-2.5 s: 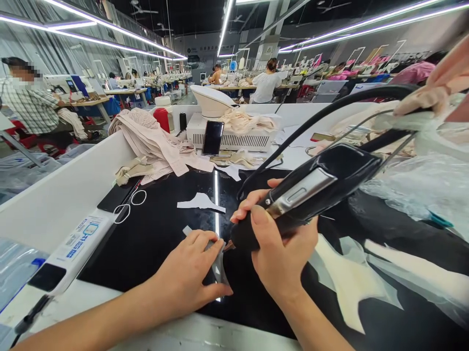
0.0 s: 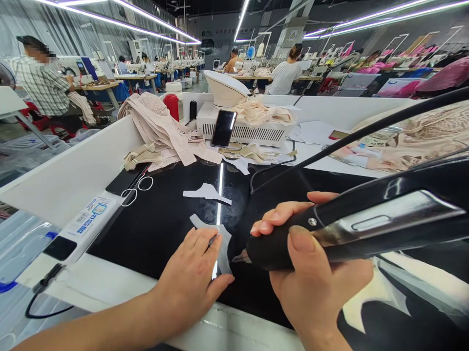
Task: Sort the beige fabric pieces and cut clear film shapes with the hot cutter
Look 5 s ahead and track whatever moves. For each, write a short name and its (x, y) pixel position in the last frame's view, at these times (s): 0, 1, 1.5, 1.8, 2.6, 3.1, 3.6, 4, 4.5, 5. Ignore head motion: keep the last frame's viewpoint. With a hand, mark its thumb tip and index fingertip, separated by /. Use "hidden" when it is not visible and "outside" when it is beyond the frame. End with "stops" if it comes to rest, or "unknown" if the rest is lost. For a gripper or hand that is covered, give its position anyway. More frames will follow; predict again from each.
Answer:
black handheld hot cutter: (370, 220) (364, 221) (360, 222) (359, 222) (381, 212) (356, 218) (359, 228) (361, 222) (358, 215) (346, 230)
translucent Y-shaped film piece: (222, 244) (223, 242) (222, 242) (222, 242) (229, 261) (228, 268) (228, 261) (230, 260) (229, 249) (228, 251)
left hand: (227, 275)/(223, 238) (231, 277)/(235, 238) (231, 277)/(233, 239) (233, 281)/(232, 238) (218, 256)/(229, 259) (221, 271)/(238, 264) (221, 266)/(235, 257) (220, 265)/(233, 256) (217, 284)/(232, 265) (217, 288)/(233, 268)
right hand: (287, 219)/(311, 198) (284, 226)/(302, 201) (281, 227)/(301, 201) (277, 221)/(300, 202) (297, 209)/(324, 190) (274, 225)/(296, 199) (278, 229)/(300, 202) (278, 223)/(297, 202) (277, 223)/(299, 198) (267, 234)/(286, 207)

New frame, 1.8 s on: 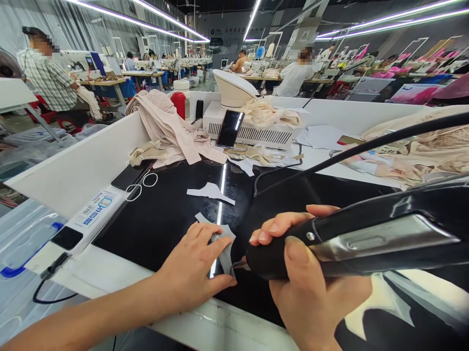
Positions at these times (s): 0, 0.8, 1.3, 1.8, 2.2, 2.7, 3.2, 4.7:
black handheld hot cutter: (370, 234) (389, 225) (360, 229) (358, 235) (362, 232) (361, 226) (344, 239) (449, 235)
translucent Y-shaped film piece: (224, 244) (230, 262) (229, 269) (229, 263) (231, 261) (230, 250) (229, 252) (240, 259)
left hand: (233, 282)/(234, 240) (219, 258)/(231, 261) (222, 272)/(240, 266) (222, 267)/(237, 259) (221, 266)/(234, 258) (217, 285)/(233, 267) (218, 289)/(234, 270) (230, 282)/(247, 272)
right hand: (284, 228)/(309, 209) (305, 216)/(335, 199) (281, 232)/(305, 206) (285, 235)/(308, 209) (285, 229)/(305, 209) (284, 229)/(308, 206) (274, 240)/(294, 214) (329, 220)/(359, 206)

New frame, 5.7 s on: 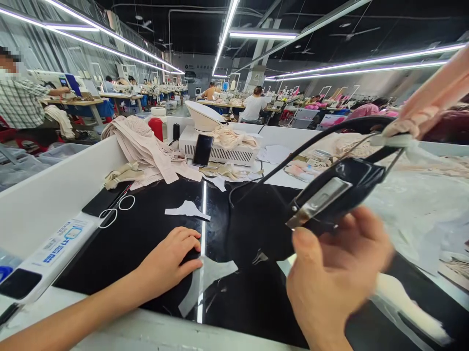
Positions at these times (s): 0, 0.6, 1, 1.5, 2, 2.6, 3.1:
black handheld hot cutter: (333, 195) (357, 210) stops
translucent Y-shaped film piece: (207, 273) (194, 251) (190, 207) (188, 208) (191, 212) stops
translucent Y-shaped film piece: hidden hidden hidden hidden hidden (317, 279) (282, 314)
left hand: (199, 261)/(200, 254) (195, 233)/(190, 237) (185, 199)/(183, 194) (184, 205)/(183, 204) (181, 203)/(178, 205) (216, 252)/(212, 256) (250, 316)/(260, 291)
right hand: (299, 225)/(363, 210) (209, 235)/(208, 245) (198, 201)/(194, 203) (196, 206)/(193, 210) (174, 265)/(175, 266) (302, 287)/(293, 290) (303, 304)/(285, 302)

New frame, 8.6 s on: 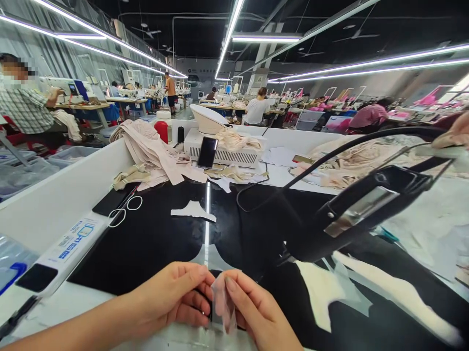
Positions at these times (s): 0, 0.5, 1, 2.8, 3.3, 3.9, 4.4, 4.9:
translucent Y-shaped film piece: (218, 288) (215, 264) (209, 268) (214, 263) (214, 268) (212, 255) stops
left hand: (212, 262)/(218, 290) (221, 269)/(212, 281) (208, 260)/(198, 267) (214, 277)/(210, 268) (221, 264)/(212, 275) (202, 252)/(199, 255) (201, 254)/(199, 260) (202, 255)/(199, 262)

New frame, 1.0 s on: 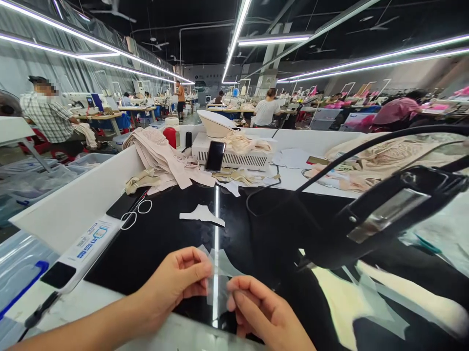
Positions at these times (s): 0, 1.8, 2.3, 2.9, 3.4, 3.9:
translucent Y-shaped film piece: (219, 275) (224, 270) (224, 275) (221, 262) stops
left hand: (217, 266)/(207, 274) (224, 285)/(220, 275) (231, 271)/(222, 283) (211, 258)/(208, 261) (210, 261)/(209, 267) (211, 262)/(209, 269)
right hand: (230, 285)/(225, 289) (227, 266)/(227, 280) unknown

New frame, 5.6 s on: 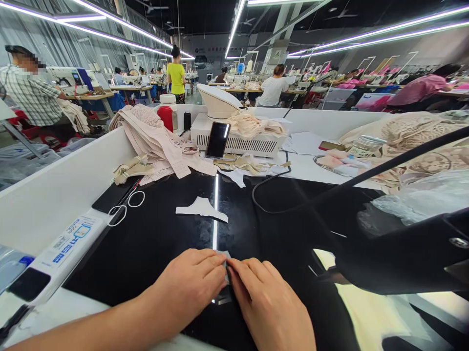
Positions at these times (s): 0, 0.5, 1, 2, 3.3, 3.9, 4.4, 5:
black handheld hot cutter: (414, 252) (414, 252) (426, 216) (336, 205) (310, 201) outside outside outside
translucent Y-shaped film piece: (224, 271) (233, 276) (237, 283) stops
left hand: (227, 278)/(228, 271) (243, 315)/(225, 277) (245, 327)/(230, 281) (241, 316)/(231, 285) (241, 314)/(231, 286) (237, 320)/(237, 291) stops

